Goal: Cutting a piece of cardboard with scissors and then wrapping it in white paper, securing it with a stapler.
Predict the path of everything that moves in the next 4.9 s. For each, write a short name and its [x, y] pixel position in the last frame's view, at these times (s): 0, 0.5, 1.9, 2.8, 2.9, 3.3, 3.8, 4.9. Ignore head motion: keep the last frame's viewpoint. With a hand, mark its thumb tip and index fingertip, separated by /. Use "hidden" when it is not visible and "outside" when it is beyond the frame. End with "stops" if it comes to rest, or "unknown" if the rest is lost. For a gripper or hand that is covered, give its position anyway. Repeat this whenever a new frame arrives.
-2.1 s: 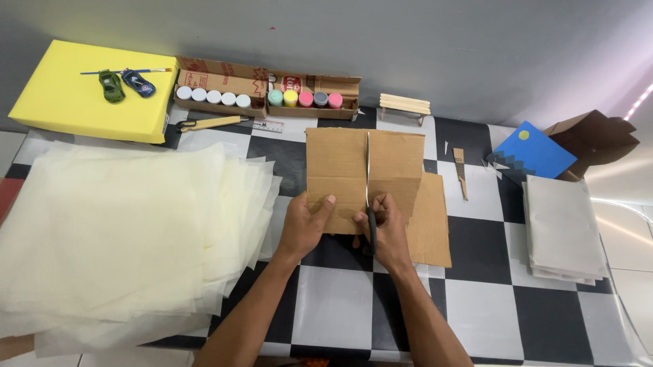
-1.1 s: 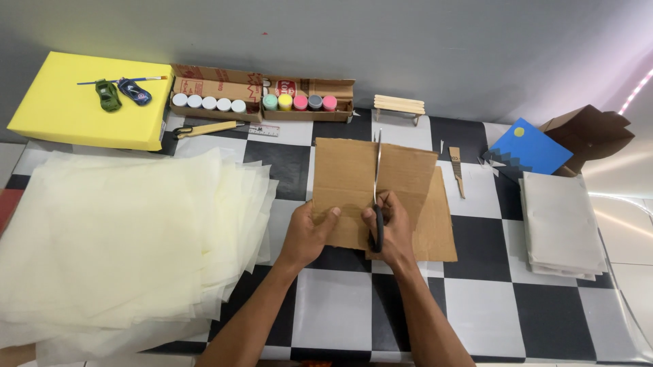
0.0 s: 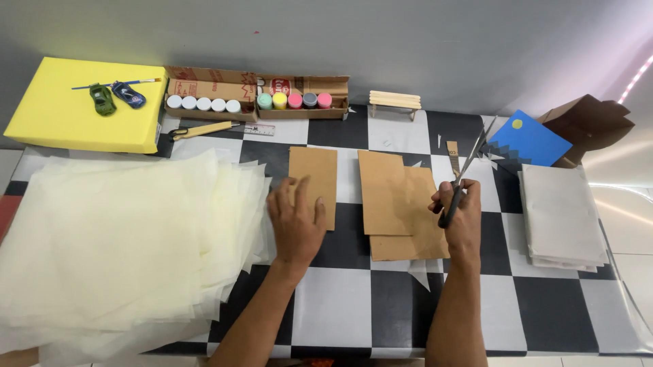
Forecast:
black-handled scissors: [459, 181] [421, 188] [475, 184] [426, 183] [420, 185] [429, 186] [420, 186] [346, 216]
brown cardboard piece: [312, 186] [293, 210] stops
brown cardboard piece: [420, 219] [420, 219] [389, 180] [339, 163] [342, 164] [360, 174] [308, 151] [305, 123]
left hand: [318, 200]/[308, 177] [364, 216]/[356, 226] [348, 210]/[349, 216] [360, 214]/[361, 212] [363, 215]/[364, 214] [271, 185]/[309, 174] [288, 173]/[290, 174] [295, 147]/[293, 159]
right hand: [442, 179]/[450, 183] [397, 195]/[424, 192] [447, 179]/[475, 184] [395, 197]/[421, 182] [390, 198]/[416, 182] [400, 200]/[424, 181] [405, 192]/[401, 183] [335, 234]/[331, 226]

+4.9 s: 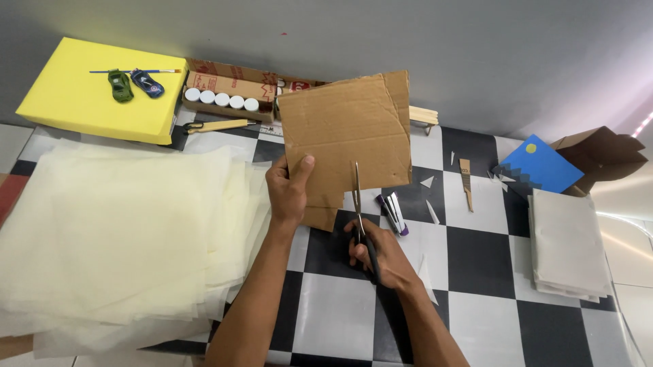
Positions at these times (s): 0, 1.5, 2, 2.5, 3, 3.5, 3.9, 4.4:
black-handled scissors: [360, 226] [362, 228] [360, 224] [371, 223] [375, 223] [377, 220] [374, 218] [373, 217]
brown cardboard piece: [345, 135] [353, 141] [350, 139] [363, 154] [369, 164] [366, 164] [359, 163] [356, 163]
left hand: [316, 153]/[312, 165] [322, 161]/[319, 168] [320, 158]/[317, 165] [336, 165]/[335, 170] [340, 172]/[341, 174] [329, 166]/[335, 179] [326, 167]/[330, 185] [324, 166]/[328, 184]
right hand: [349, 244]/[343, 235] [344, 241]/[345, 236] [342, 240]/[347, 235] [354, 231]/[351, 231] [361, 226]/[355, 234] [354, 228]/[363, 239] [354, 229]/[366, 221] [354, 230]/[370, 215]

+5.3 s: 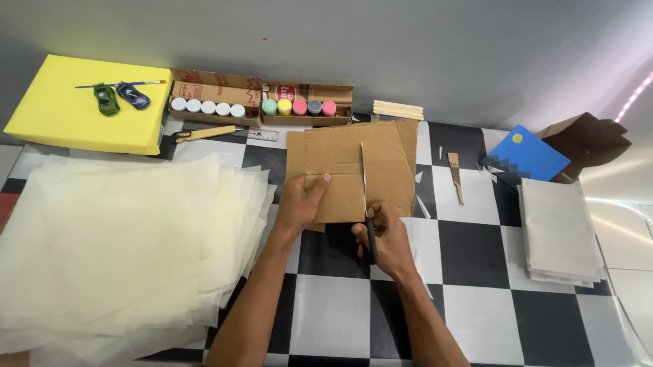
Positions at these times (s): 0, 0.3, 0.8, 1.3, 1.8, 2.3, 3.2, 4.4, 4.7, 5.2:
black-handled scissors: [367, 215] [371, 215] [376, 213] [373, 211] [386, 209] [387, 209] [392, 206] [458, 195] [470, 198] [469, 197]
brown cardboard piece: [347, 173] [346, 178] [348, 179] [344, 177] [352, 185] [353, 188] [354, 191] [318, 168] [311, 166] [316, 177]
left hand: [327, 175]/[321, 198] [333, 172]/[323, 198] [339, 175]/[328, 200] [335, 172]/[327, 197] [344, 186]/[333, 207] [347, 185]/[334, 208] [348, 191]/[336, 212] [313, 170]/[314, 191] [304, 166]/[305, 179] [309, 176]/[301, 189]
right hand: [347, 225]/[365, 219] [353, 218]/[361, 221] [357, 216]/[364, 217] [353, 218]/[370, 218] [363, 210]/[373, 213] [363, 209]/[375, 216] [365, 211]/[382, 221] [455, 213]/[468, 202] [467, 218]/[476, 212] [470, 220]/[471, 215]

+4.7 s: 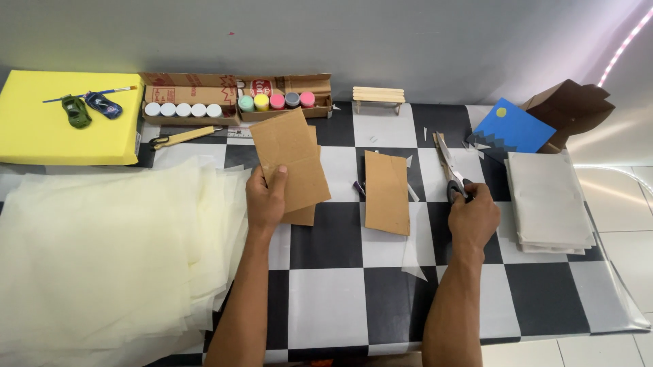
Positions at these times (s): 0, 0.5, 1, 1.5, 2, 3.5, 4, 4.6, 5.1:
brown cardboard piece: [300, 216] [300, 216] [300, 216] [290, 175] [306, 167] [405, 160] stops
brown cardboard piece: [312, 137] [312, 137] [312, 137] [307, 125] [328, 126] [421, 121] stops
brown cardboard piece: [291, 161] [300, 172] [311, 184] [318, 180] [315, 166] hidden hidden hidden hidden
creased brown cardboard piece: [387, 193] [387, 193] [385, 190] [383, 177] [342, 186] [427, 163] stops
purple and silver stapler: [359, 189] [359, 189] [359, 189] [359, 189] [359, 189] [367, 194] [382, 190] [389, 193] [389, 193]
left hand: [283, 162]/[286, 175] [292, 172]/[286, 184] [309, 183]/[271, 181] [317, 176]/[295, 169] [334, 184]/[331, 173] [330, 186]/[333, 186] [330, 189]/[332, 188] [324, 186]/[325, 186] [329, 189]/[331, 186]
right hand: [457, 198]/[465, 192] [460, 200]/[461, 195] [386, 191]/[412, 197] [398, 186]/[393, 190] [351, 200]/[369, 189] [348, 207]/[374, 180] [376, 194]/[395, 176] [207, 208]/[213, 211] [184, 212]/[193, 211]

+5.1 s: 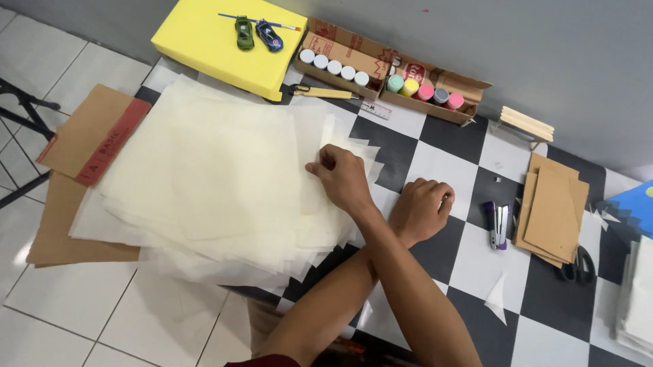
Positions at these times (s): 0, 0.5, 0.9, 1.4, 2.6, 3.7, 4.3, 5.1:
creased brown cardboard piece: [557, 213] [557, 213] [557, 213] [569, 218] [450, 206] [452, 208] stops
thin white paper sheet: [311, 158] [383, 145] [461, 185] [458, 196] [443, 206] [445, 207] stops
left hand: [449, 200]/[449, 198] [401, 156]/[408, 149] [360, 133]/[395, 123] [446, 214]/[436, 181] [410, 183]/[413, 168] [417, 186]/[416, 174] [444, 214]/[443, 195] [444, 217]/[443, 198]
right hand: [312, 167]/[319, 169] [430, 160]/[426, 154] [499, 218]/[503, 215] [552, 228]/[597, 236] [467, 228]/[472, 221] [457, 233]/[462, 213] [476, 223]/[491, 217] [477, 224]/[483, 231]

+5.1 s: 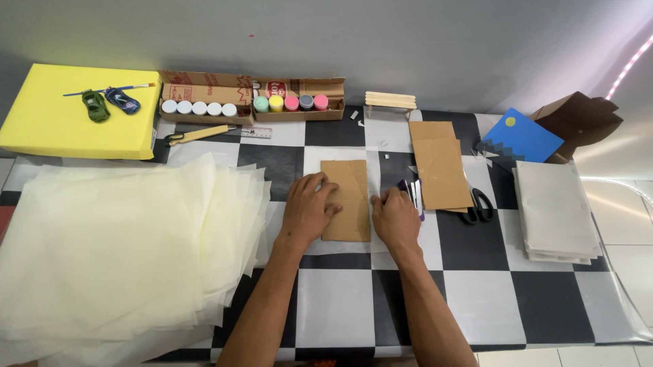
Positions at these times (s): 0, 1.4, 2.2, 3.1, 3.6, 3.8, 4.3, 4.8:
creased brown cardboard piece: [345, 200] [341, 201] [341, 201] [345, 194] [347, 198] [345, 197] [373, 174] [375, 163]
thin white paper sheet: [344, 200] [339, 201] [339, 201] [340, 192] [339, 196] [339, 195] [363, 173] [379, 184]
left hand: [339, 206]/[335, 189] [339, 205]/[339, 190] [338, 206]/[337, 191] [337, 193]/[321, 160] [339, 187]/[332, 187] [340, 185]/[332, 185] [283, 160]/[334, 171] [382, 210]/[375, 193]
right hand: [374, 201]/[383, 205] [366, 202]/[362, 185] [365, 197]/[368, 191] [368, 191]/[371, 181] [369, 194]/[373, 182] [368, 194]/[372, 182] [391, 184]/[396, 172] [383, 181]/[396, 171]

